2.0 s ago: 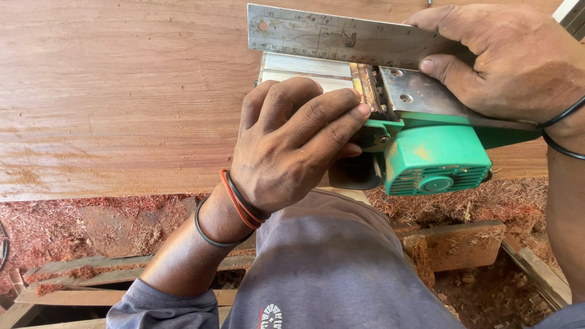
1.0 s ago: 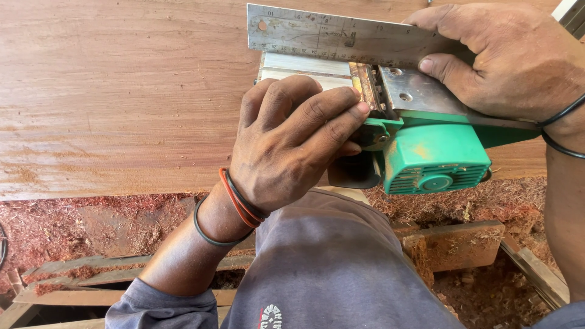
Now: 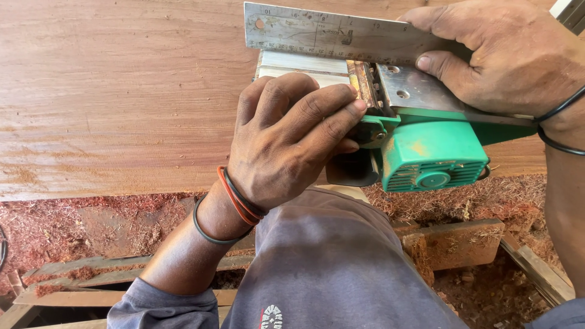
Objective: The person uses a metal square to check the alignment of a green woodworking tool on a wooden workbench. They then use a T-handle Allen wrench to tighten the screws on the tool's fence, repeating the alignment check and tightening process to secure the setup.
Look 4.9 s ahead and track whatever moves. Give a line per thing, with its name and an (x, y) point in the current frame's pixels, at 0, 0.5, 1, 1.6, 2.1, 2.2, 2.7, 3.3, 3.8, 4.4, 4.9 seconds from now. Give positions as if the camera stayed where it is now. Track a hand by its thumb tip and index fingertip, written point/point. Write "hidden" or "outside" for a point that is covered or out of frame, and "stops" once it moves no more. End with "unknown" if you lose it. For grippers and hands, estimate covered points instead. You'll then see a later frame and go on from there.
green electric hand planer: (391, 111) (389, 113) (389, 112) (391, 110) (398, 134) (397, 135) (405, 123) (397, 100) (393, 94) stops
metal try square with spirit level: (426, 46) (423, 48) (425, 42) (425, 42) outside outside outside stops
metal T-handle wrench: hidden hidden hidden outside outside outside outside outside outside (394, 15) (394, 17)
left hand: (350, 143)/(355, 104) (355, 143)/(360, 102) (348, 143)/(354, 104) (354, 144)/(360, 102) (347, 165)/(378, 109) (347, 158)/(383, 117) (343, 153)/(380, 123) (343, 143)/(362, 114) stops
right hand: (422, 62)/(401, 26) (417, 64)/(396, 28) (424, 59)/(410, 18) (420, 59)/(402, 18) outside outside outside (421, 33)/(417, 22) (426, 48)/(396, 38) (414, 61)/(400, 49) (407, 66)/(393, 45)

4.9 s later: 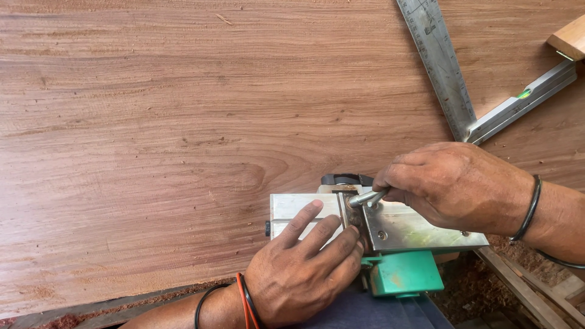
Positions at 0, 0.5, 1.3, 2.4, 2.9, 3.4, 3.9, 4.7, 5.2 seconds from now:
metal T-handle wrench: (378, 193) (379, 191) (377, 187) (378, 190) (401, 234) (397, 233) (395, 233) (393, 230) (392, 227)
right hand: (386, 203)/(376, 181) (385, 199)/(380, 182) (379, 188)/(383, 178) (379, 191)/(382, 180) (426, 251)/(403, 235) (426, 243)/(397, 236) (423, 239)/(391, 227) (398, 238)/(391, 222) (394, 236)/(390, 221)

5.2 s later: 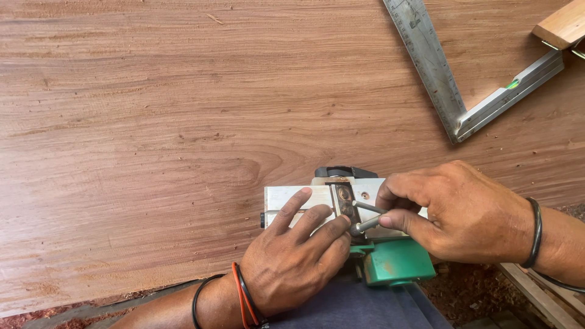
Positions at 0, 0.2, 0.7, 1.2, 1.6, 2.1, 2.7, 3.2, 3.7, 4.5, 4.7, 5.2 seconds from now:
left hand: (335, 257)/(342, 237) (336, 256)/(343, 236) (334, 258)/(341, 238) (333, 261)/(341, 238) (332, 262)/(341, 237) (332, 262)/(341, 239) (332, 262)/(343, 237) (332, 262)/(341, 239) (334, 259)/(339, 240) (335, 261)/(336, 246) stops
right hand: (384, 227)/(382, 213) (381, 224)/(381, 210) (374, 219)/(382, 208) (372, 216)/(381, 206) (370, 211)/(383, 209) (384, 218)/(382, 203) (412, 258)/(384, 227) (402, 252)/(378, 232) (395, 238)/(377, 228) (384, 236)/(368, 215) (379, 244)/(368, 215) (376, 247)/(367, 217)

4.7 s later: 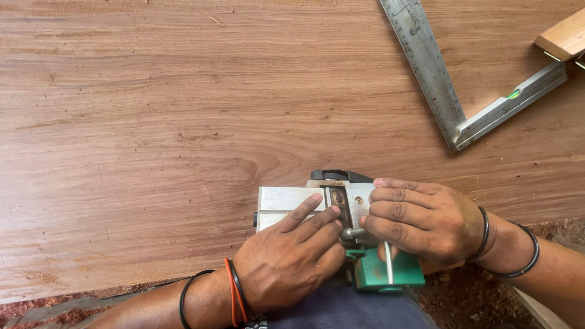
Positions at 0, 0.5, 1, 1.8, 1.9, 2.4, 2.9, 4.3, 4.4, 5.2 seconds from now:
metal T-handle wrench: (378, 231) (377, 231) (379, 231) (380, 231) (380, 231) (388, 189) (371, 191) stops
right hand: (376, 247)/(366, 218) (374, 250)/(365, 220) (377, 247)/(368, 219) (389, 241)/(370, 221) (392, 246)/(370, 221) (397, 199)/(380, 188) (382, 201)/(364, 189) (373, 200)/(361, 182) (370, 200)/(362, 181) (369, 191)/(360, 180)

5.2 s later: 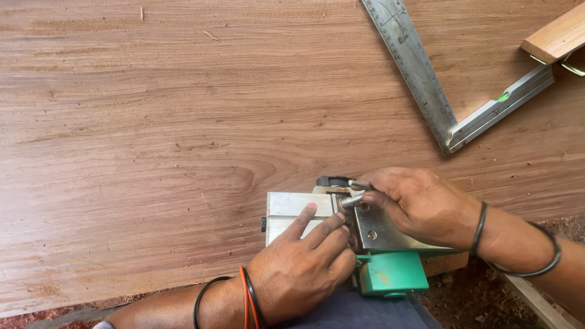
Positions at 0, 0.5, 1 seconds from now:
right hand: (369, 197)/(360, 187) (388, 200)/(375, 189) (391, 203)/(362, 200)

